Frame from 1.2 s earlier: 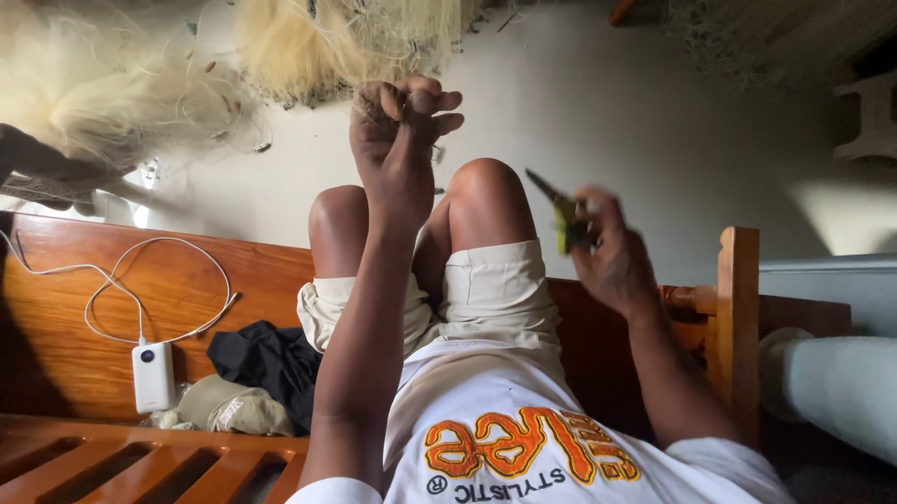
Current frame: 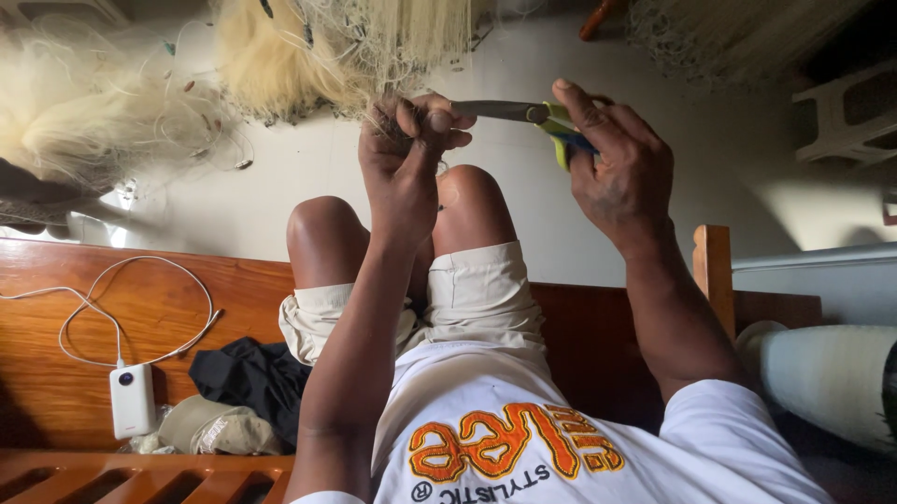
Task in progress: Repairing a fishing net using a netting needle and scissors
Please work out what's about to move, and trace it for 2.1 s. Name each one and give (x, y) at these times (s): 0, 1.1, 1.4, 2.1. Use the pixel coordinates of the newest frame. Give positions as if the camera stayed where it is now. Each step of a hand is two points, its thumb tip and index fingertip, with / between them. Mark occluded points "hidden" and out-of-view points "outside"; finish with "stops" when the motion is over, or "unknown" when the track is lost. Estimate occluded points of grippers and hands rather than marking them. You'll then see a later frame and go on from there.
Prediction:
green-handled scissors: (538, 115) (499, 317) stops
blue netting needle: (577, 141) (583, 185) (585, 127) (540, 157)
fishing net section with small sinkers: (392, 119) (402, 161) (446, 170) (430, 186)
left hand: (441, 115)/(411, 138) (393, 175)/(403, 176) (441, 202)/(450, 186) (485, 221)/(449, 202)
right hand: (582, 141)/(565, 82) (593, 177)/(560, 203) (593, 135)/(563, 140) (554, 154)/(523, 166)

